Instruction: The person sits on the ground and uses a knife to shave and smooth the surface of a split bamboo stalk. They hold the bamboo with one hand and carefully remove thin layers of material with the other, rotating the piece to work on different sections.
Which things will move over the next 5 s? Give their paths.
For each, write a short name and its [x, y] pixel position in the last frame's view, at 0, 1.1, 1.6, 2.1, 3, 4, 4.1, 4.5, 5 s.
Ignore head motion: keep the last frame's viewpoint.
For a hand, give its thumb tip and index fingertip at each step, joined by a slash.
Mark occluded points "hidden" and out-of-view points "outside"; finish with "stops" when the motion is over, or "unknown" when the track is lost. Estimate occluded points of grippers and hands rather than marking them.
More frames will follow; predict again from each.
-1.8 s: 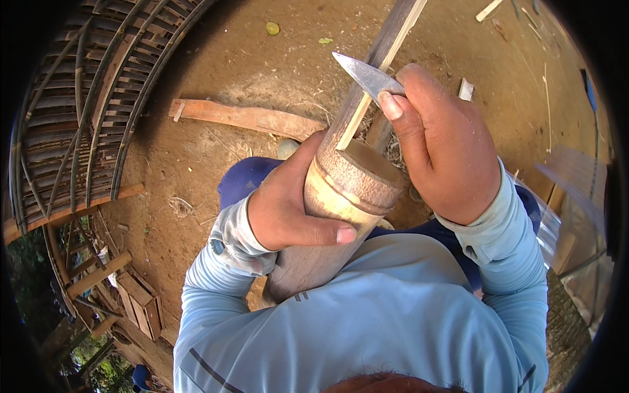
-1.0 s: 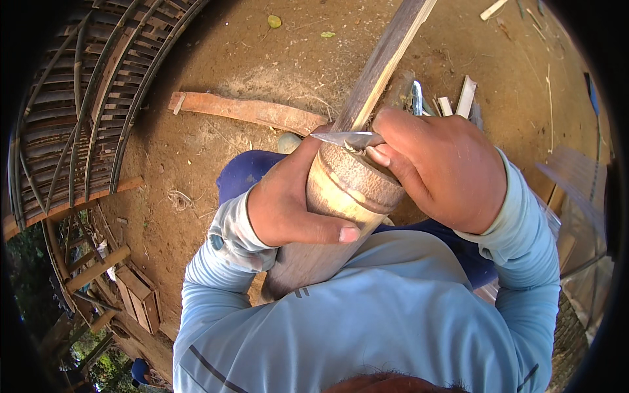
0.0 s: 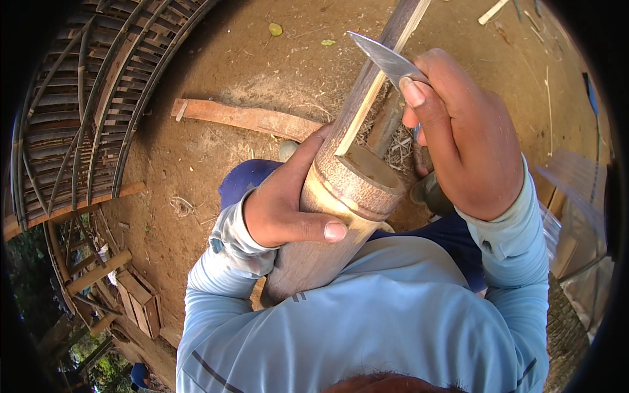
pointed steel knife: [398, 67] [366, 136] [397, 69] [377, 120] [375, 158] [394, 69] [394, 62] [385, 82] [369, 121]
left hand: [347, 237]/[347, 126] [355, 238]/[352, 137] [355, 249]/[356, 136] [354, 246]/[352, 138] [359, 242]/[358, 137] [304, 136]/[305, 126] [287, 132]/[287, 109] [359, 234]/[352, 121] [355, 228]/[335, 102]
right hand: [411, 83]/[409, 89] [388, 142]/[404, 147] [399, 90]/[417, 103] [388, 139]/[399, 133] [396, 170]/[408, 166] [400, 87]/[406, 94] [400, 83]/[408, 90] [391, 98]/[405, 112] [380, 138]/[395, 140]

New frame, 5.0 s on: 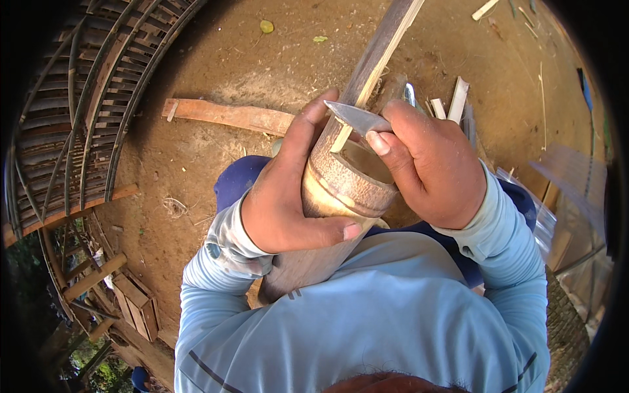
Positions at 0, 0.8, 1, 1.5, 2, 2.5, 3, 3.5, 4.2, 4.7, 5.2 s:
split bamboo stalk: [334, 177] [333, 178] [332, 178] [331, 176] [337, 168] [331, 181] [342, 194] [337, 186] [359, 203] [347, 196] [350, 194]
pointed steel knife: [366, 121] [364, 151] [389, 139] [415, 113] [385, 108] [414, 103] [435, 101] [423, 94] [402, 86] stops
left hand: [352, 229]/[330, 101] [353, 227]/[317, 79] [345, 214]/[310, 80] [358, 210]/[302, 58] [376, 203]/[304, 49] [331, 241]/[354, 146] [368, 281]/[343, 141] [337, 267]/[315, 97] [281, 317]/outside [200, 289]/[393, 3] [223, 283]/[420, 47]
right hand: [377, 138]/[392, 139] [381, 165]/[384, 152] [389, 153]/[403, 158] [415, 129]/[407, 127] [395, 120]/[390, 114] [423, 118]/[418, 125] [443, 120]/[436, 129] [427, 116]/[434, 123] [420, 109]/[423, 110] [414, 103]/[422, 103] [415, 108]/[427, 113]

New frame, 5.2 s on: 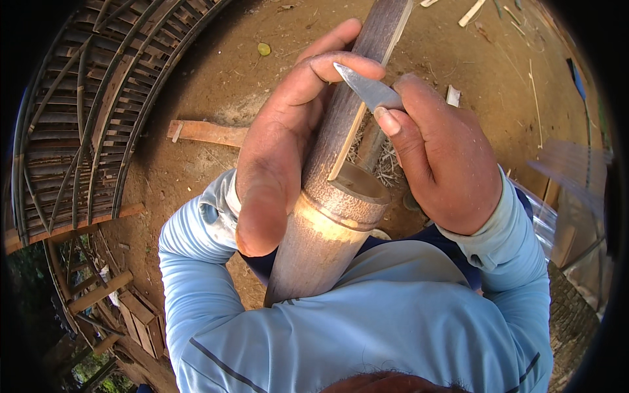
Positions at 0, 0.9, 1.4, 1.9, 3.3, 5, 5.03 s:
split bamboo stalk: [329, 187] [324, 182] [305, 174] [307, 171] [286, 170] [312, 185] [312, 184]
pointed steel knife: [375, 93] [354, 126] [368, 98] [375, 111] [362, 103] [357, 146] [357, 147]
left hand: [227, 274]/[376, 62] [189, 251]/[336, 83] [156, 212]/[354, 53] [197, 217]/[363, 65] [217, 220]/[338, 61] [284, 161]/[339, 70] [284, 159]/[339, 69]
right hand: [385, 114]/[399, 118] [369, 142]/[381, 142] [375, 116]/[390, 124] [377, 127]/[399, 138] [363, 116]/[385, 124] [361, 161]/[377, 153] [362, 163]/[377, 154]

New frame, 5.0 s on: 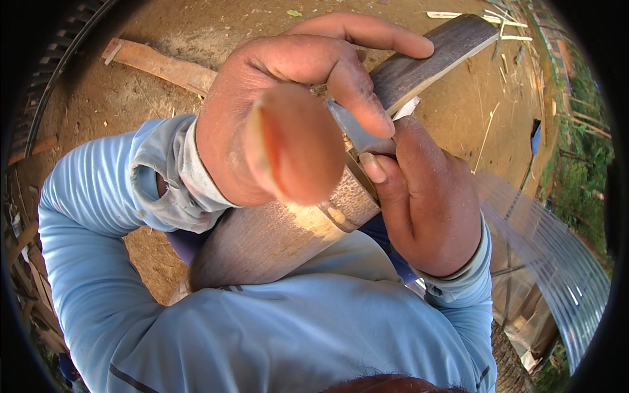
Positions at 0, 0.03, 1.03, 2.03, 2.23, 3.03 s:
split bamboo stalk: [339, 198] [338, 196] [320, 158] [373, 201] [369, 194] [359, 198]
pointed steel knife: [366, 140] [365, 139] [450, 106] [462, 147] [473, 139] [473, 131]
left hand: [345, 162]/[420, 51] [345, 158]/[420, 49] [341, 92]/[394, 110] [434, 147]/[408, 117] [417, 131]/[399, 113] [417, 136]/[405, 133]
right hand: [369, 162]/[384, 156] [368, 163]/[383, 157] [449, 124]/[431, 122] [447, 167]/[442, 168] [451, 164]/[446, 161] [440, 168]/[437, 161]

